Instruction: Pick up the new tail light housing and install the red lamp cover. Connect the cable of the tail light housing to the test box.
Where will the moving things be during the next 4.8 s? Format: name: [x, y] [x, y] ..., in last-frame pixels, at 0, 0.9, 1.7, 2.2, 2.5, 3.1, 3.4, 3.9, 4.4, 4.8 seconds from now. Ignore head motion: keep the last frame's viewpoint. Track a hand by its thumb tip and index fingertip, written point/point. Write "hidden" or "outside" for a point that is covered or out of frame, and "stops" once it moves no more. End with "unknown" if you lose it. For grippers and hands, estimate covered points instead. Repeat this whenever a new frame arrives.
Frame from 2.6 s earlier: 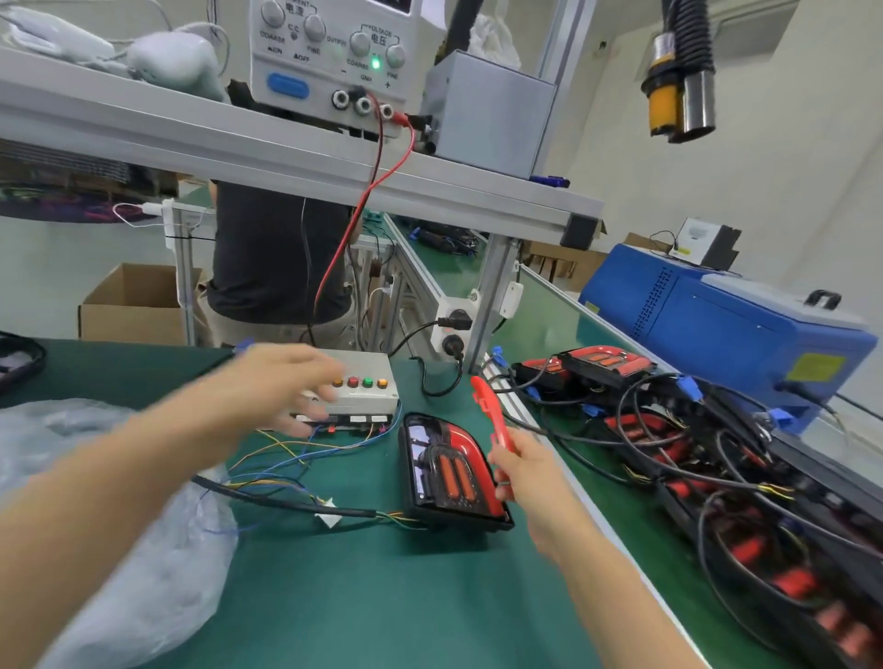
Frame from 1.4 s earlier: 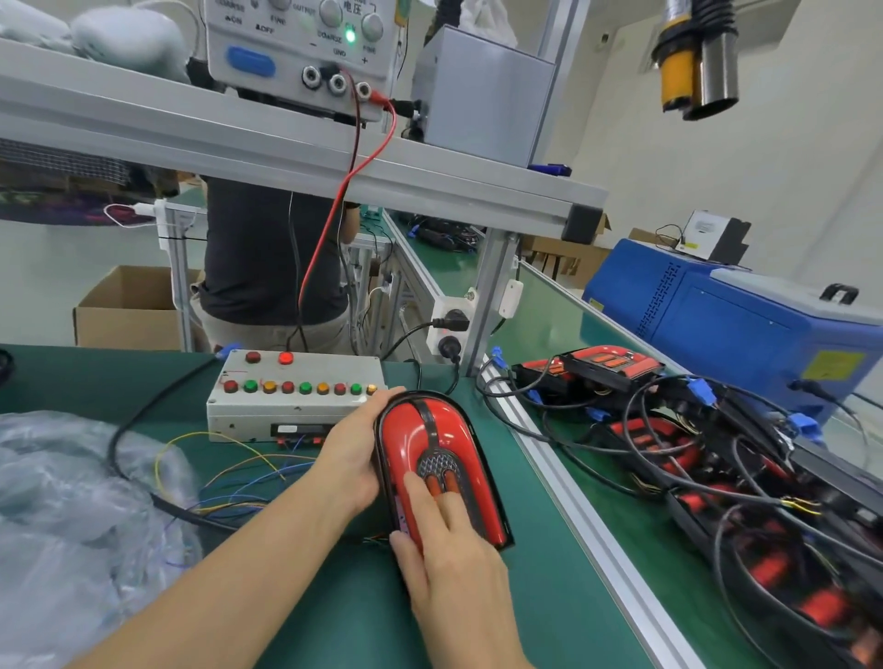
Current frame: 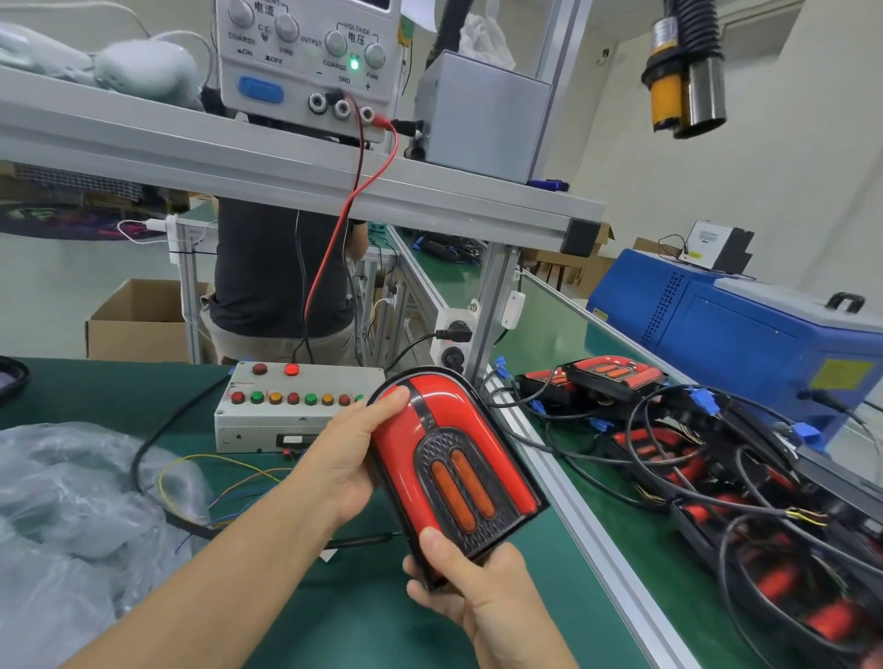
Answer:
black tail light housing with cable: [457, 476] [467, 461] [522, 451] [557, 444] [506, 496] [510, 495] [489, 498] [452, 495] [460, 498] [460, 498]
red U-shaped lamp cover: [448, 452] [460, 441] [528, 432] [562, 428] [505, 480] [506, 483] [485, 486] [449, 479] [439, 485] [439, 485]
left hand: [415, 394]/[419, 400] [433, 415]/[441, 405] [439, 444]/[435, 414] [278, 502]/[296, 478] [242, 473]/[255, 466] [195, 519]/[230, 466] [155, 437]/[155, 448] [142, 441]/[117, 435] [197, 439]/[171, 434] [303, 412]/[298, 406]
right hand: [409, 560]/[407, 539] [407, 522]/[412, 515] unknown

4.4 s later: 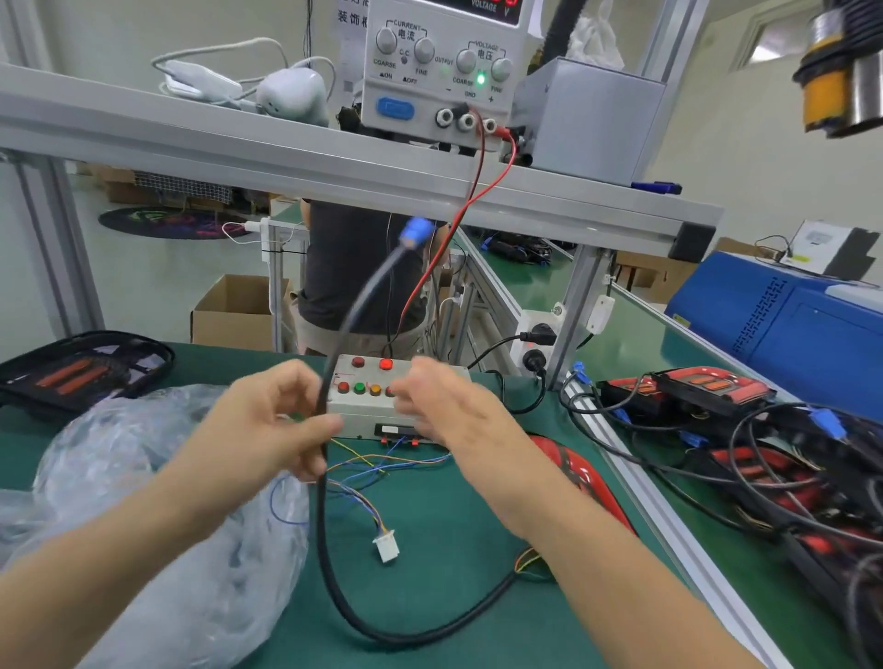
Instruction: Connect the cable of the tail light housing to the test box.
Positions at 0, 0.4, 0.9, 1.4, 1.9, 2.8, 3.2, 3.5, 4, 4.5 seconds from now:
black tail light housing with cable: [579, 490] [579, 490] [579, 490] [579, 490] [579, 490] [579, 490] [579, 490] [579, 490] [575, 481] [597, 501]
red U-shaped lamp cover: [579, 476] [579, 476] [579, 476] [579, 476] [579, 476] [579, 476] [579, 476] [579, 476] [573, 468] [598, 485]
white connector with colored wires: [386, 546] [386, 546] [402, 492] [411, 417] [396, 421] [372, 459] [345, 464] [367, 483] stops
left hand: [337, 425]/[319, 419] [416, 406]/[413, 400] [374, 475]/[405, 452] [393, 426]/[406, 424] [385, 424]/[397, 426] [372, 462]/[380, 466] [327, 471]/[355, 470] [412, 407]/[449, 380] [518, 521]/[532, 489] [486, 526]/[548, 497]
right hand: [396, 368]/[386, 374] [583, 296]/[557, 295] [523, 414]/[514, 393] [454, 436]/[429, 450] [425, 439]/[421, 417] [388, 473]/[383, 451] [501, 472]/[496, 452] [431, 504]/[450, 487] [585, 482]/[565, 459] [594, 489]/[583, 495]

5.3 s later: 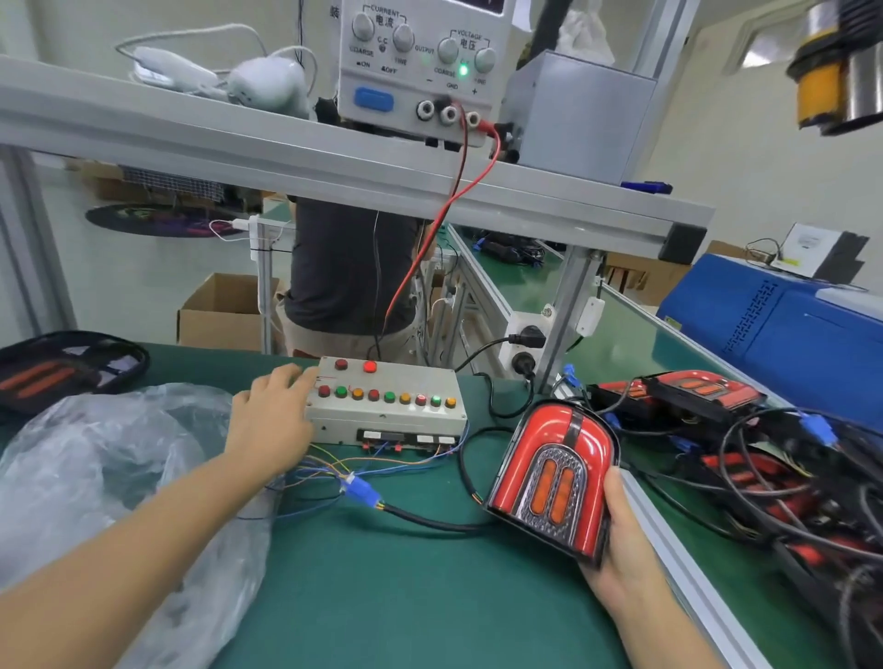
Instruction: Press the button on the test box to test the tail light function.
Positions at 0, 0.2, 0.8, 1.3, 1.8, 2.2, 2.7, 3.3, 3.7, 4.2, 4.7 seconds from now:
left hand: [294, 414]/[311, 362] [300, 425]/[324, 371] [295, 408]/[330, 376] [299, 410]/[332, 378] [448, 437]/[440, 380] [454, 447]/[423, 386] [459, 448]/[436, 390] [447, 445]/[434, 389] [442, 447]/[434, 390] [445, 443]/[436, 383] [426, 442]/[437, 387]

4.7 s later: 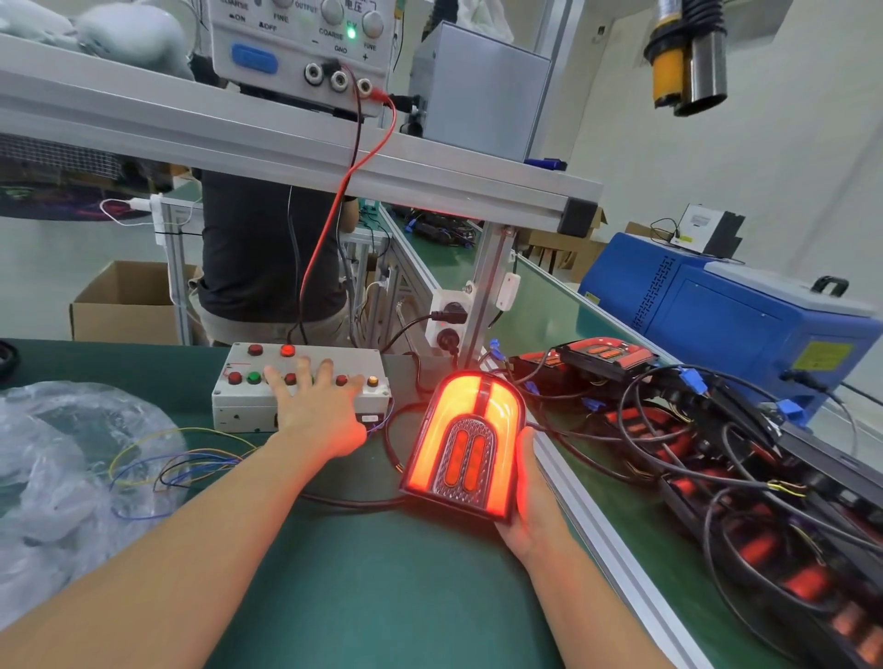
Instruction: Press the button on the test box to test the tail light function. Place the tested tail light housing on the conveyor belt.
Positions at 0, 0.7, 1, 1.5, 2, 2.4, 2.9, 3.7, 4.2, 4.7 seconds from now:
black tail light housing with cable: [466, 447] [475, 458] [476, 465] [475, 468] [478, 471] [478, 471] [480, 466] [496, 449] [783, 372] outside
red U-shaped lamp cover: [469, 430] [476, 443] [475, 450] [469, 450] [477, 457] [477, 457] [479, 450] [500, 434] [798, 354] outside
white connector with colored wires: [264, 476] [264, 476] [264, 476] [277, 481] [260, 481] [229, 459] [260, 526] [260, 526] hidden hidden
left hand: [349, 422]/[359, 366] [345, 416]/[358, 369] [338, 353]/[357, 331] [281, 500]/[311, 468] [244, 526]/[274, 492] [248, 459]/[263, 452] [382, 458]/[388, 410] [466, 460]/[454, 419] [460, 565]/[456, 496] [444, 597]/[456, 548]
right hand: [521, 425]/[476, 429] [522, 425]/[476, 441] [508, 435]/[483, 462] [476, 416]/[498, 420] [277, 480]/[297, 468] [310, 472]/[332, 492] [495, 410]/[496, 444] [493, 439]/[502, 435] [794, 357]/[794, 363] outside

